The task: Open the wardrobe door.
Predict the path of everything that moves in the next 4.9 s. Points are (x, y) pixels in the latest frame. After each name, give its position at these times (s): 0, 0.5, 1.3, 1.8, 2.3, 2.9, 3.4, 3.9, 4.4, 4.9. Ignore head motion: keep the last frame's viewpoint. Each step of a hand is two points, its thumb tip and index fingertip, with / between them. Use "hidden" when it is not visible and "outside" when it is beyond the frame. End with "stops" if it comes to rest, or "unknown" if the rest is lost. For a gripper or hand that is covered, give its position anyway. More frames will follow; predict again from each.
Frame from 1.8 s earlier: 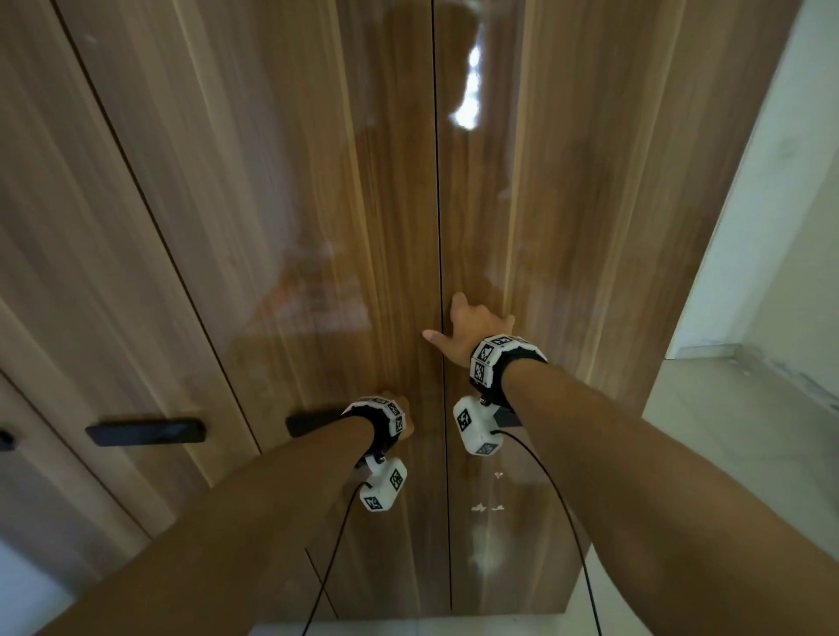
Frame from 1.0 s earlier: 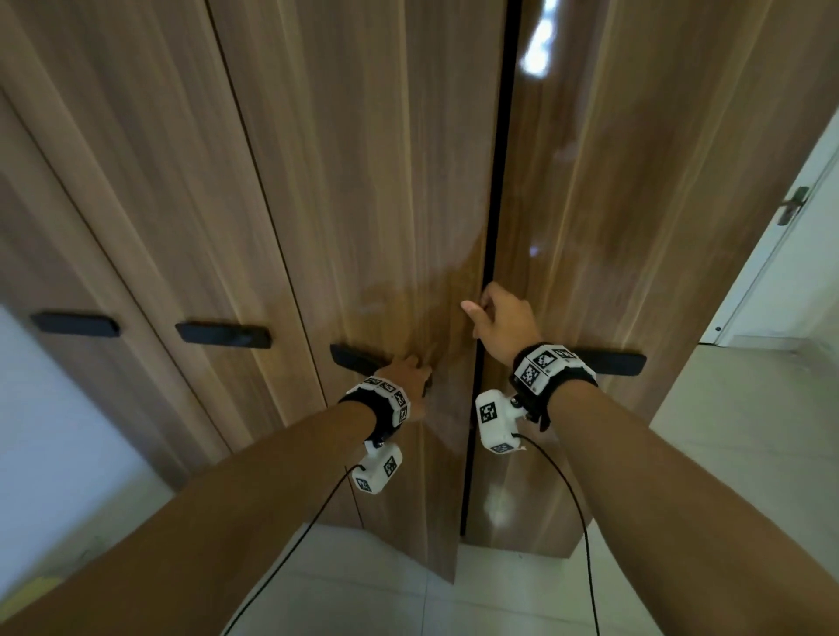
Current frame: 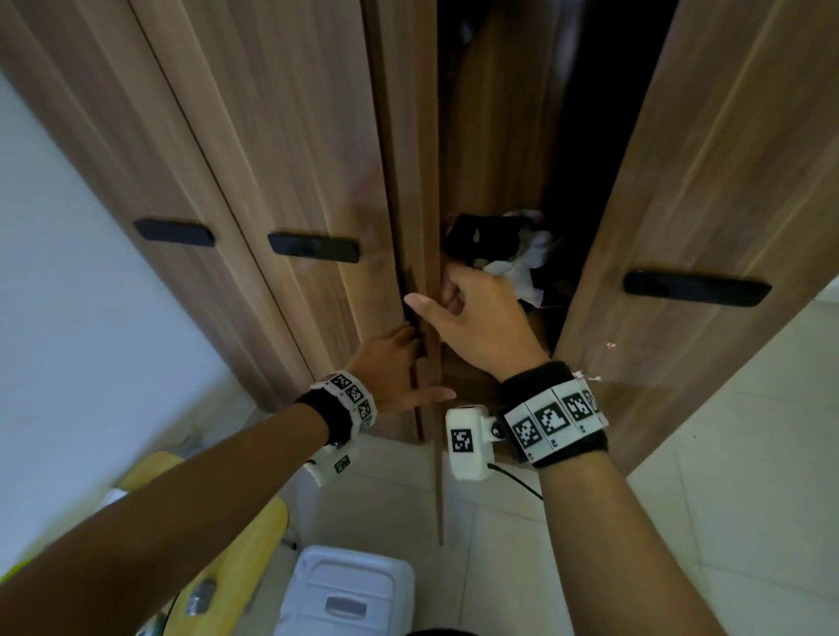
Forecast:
wooden wardrobe door (left-hinged): (419, 223) (338, 203) (337, 216) (337, 224) stops
wooden wardrobe door (right-hinged): (714, 223) (714, 223) (714, 223) (714, 223) (775, 170) (771, 171) (810, 215) outside outside outside
left hand: (455, 388)/(430, 346) (331, 381)/(319, 374) unknown
right hand: (413, 293)/(451, 309) (260, 288)/(285, 303) (325, 289)/(345, 318) (601, 275)/(615, 267) (667, 275)/(667, 260) (648, 297)/(659, 279) (661, 367)/(689, 330) (716, 435)/(767, 380) outside outside

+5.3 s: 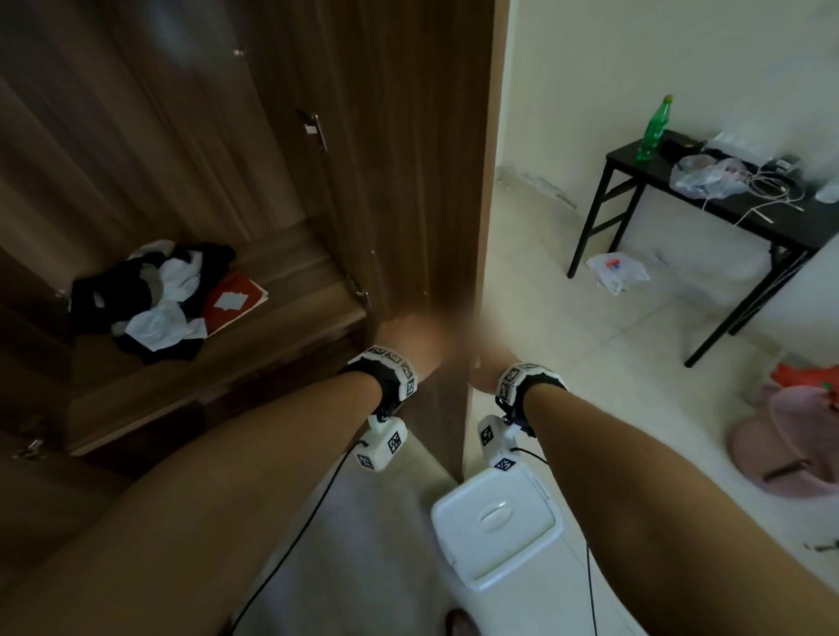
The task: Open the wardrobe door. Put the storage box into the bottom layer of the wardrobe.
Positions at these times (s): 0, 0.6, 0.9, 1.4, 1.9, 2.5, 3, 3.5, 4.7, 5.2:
wooden wardrobe door (right-hinged): (413, 223) (427, 287) stops
green storage box with ribbed white lid: (496, 521) (496, 521) (496, 521) (496, 521) (496, 521) (496, 521) (491, 517) (489, 521) (379, 509) (331, 457)
left hand: (454, 329)/(423, 349) (429, 429)/(414, 425) (439, 466)/(428, 458) (423, 501)/(411, 490) (417, 516)/(401, 506) (435, 514)/(417, 502) (443, 509)/(426, 499) (440, 515)/(424, 512) (309, 512)/(312, 526) (264, 481)/(269, 490)
right hand: (470, 373)/(476, 354) (492, 447)/(500, 450) (501, 484)/(510, 483) (494, 509)/(504, 505) (519, 534)/(526, 517) (528, 516)/(538, 509) (528, 498)/(541, 488) (529, 498)/(533, 489) (427, 478)/(431, 480) (363, 416)/(369, 413)

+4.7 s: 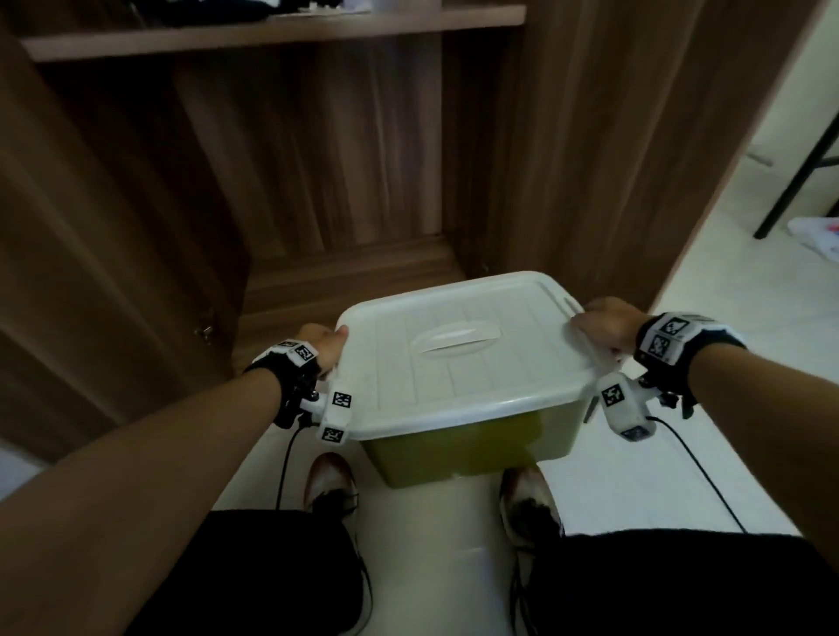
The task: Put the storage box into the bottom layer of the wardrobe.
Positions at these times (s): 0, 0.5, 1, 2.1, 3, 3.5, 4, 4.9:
green storage box with ribbed white lid: (461, 367) (394, 276) (311, 240) (346, 224) (298, 252) (296, 250) (292, 246) (280, 242)
left hand: (345, 323)/(343, 353) (291, 274)/(293, 292) (201, 255)/(208, 264) (249, 222)/(254, 223) (250, 290)/(222, 282) (234, 270)/(212, 278) (233, 290)/(222, 295) (259, 290)/(219, 288)
right hand: (573, 322)/(577, 333) (466, 226)/(475, 233) (405, 187)/(399, 191) (422, 194)/(427, 193) (354, 235)/(355, 236) (350, 227)/(366, 220) (352, 232)/(352, 233) (319, 257)/(323, 252)

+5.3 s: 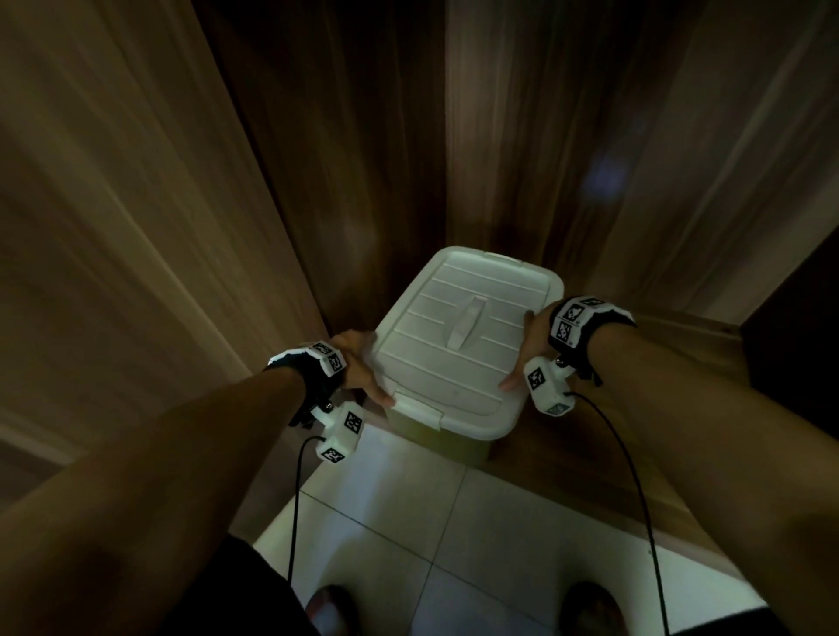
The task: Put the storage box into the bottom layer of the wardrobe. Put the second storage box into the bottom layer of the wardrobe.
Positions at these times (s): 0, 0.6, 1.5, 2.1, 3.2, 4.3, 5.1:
green storage box with ribbed white lid: (463, 341) (447, 314) (471, 275) stops
left hand: (394, 406)/(372, 334) (392, 363)/(356, 326) (421, 304)/(394, 281) (417, 325)/(407, 321) outside outside outside
right hand: (499, 385)/(522, 316) (487, 385)/(503, 301) (510, 318)/(527, 285) (498, 341)/(517, 339) outside/(78, 531) outside/(191, 578) outside/(206, 613)

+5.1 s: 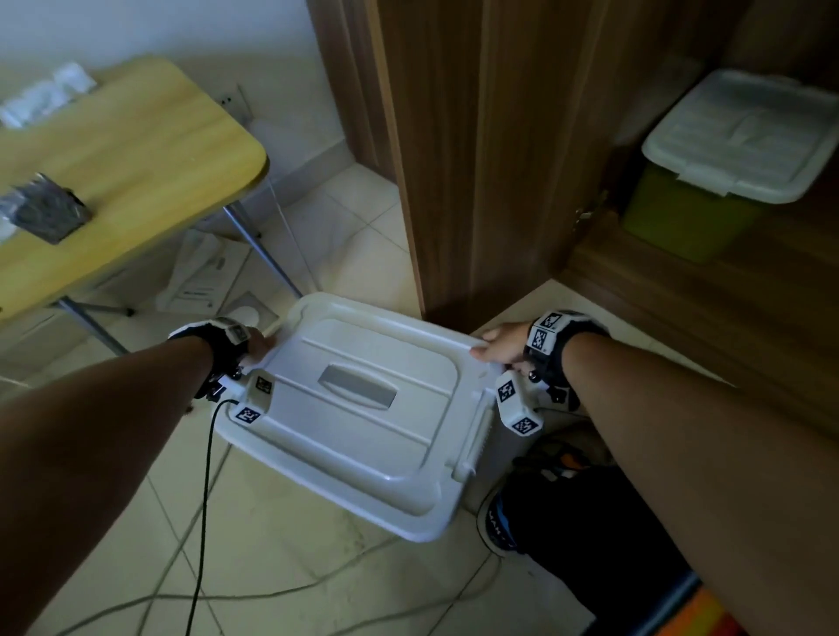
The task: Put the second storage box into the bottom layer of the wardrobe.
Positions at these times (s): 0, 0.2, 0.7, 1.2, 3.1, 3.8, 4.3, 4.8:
green storage box with grey-handled white lid: (357, 400) (373, 395) (537, 449) outside outside outside outside outside
left hand: (268, 334)/(260, 340) (272, 321)/(250, 339) (350, 325)/(317, 335) (550, 265)/(512, 277) (819, 230)/(788, 223) outside/(795, 232) (837, 312)/(788, 259) (826, 311)/(773, 248)
right hand: (470, 348)/(483, 343) (491, 327)/(499, 321) (614, 320)/(617, 319) outside outside unknown

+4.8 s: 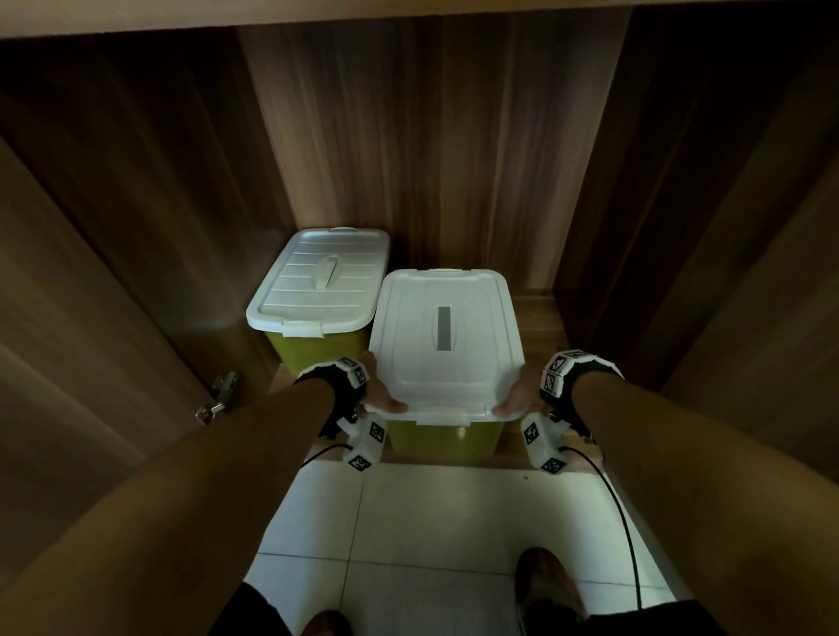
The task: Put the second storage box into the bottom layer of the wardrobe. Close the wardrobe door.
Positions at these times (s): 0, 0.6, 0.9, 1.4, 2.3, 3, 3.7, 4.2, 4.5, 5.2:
green storage box with grey-handled white lid: (444, 351) (446, 316) (446, 292) (450, 275) (448, 306) stops
left hand: (409, 413)/(369, 367) (400, 367)/(368, 344) (404, 337)/(383, 321) (407, 324)/(387, 307) (275, 332)/(253, 309) unknown
right hand: (492, 411)/(522, 403) (480, 372)/(505, 343) (482, 345)/(511, 317) (482, 331)/(508, 305) (501, 362)/(506, 363) outside unknown

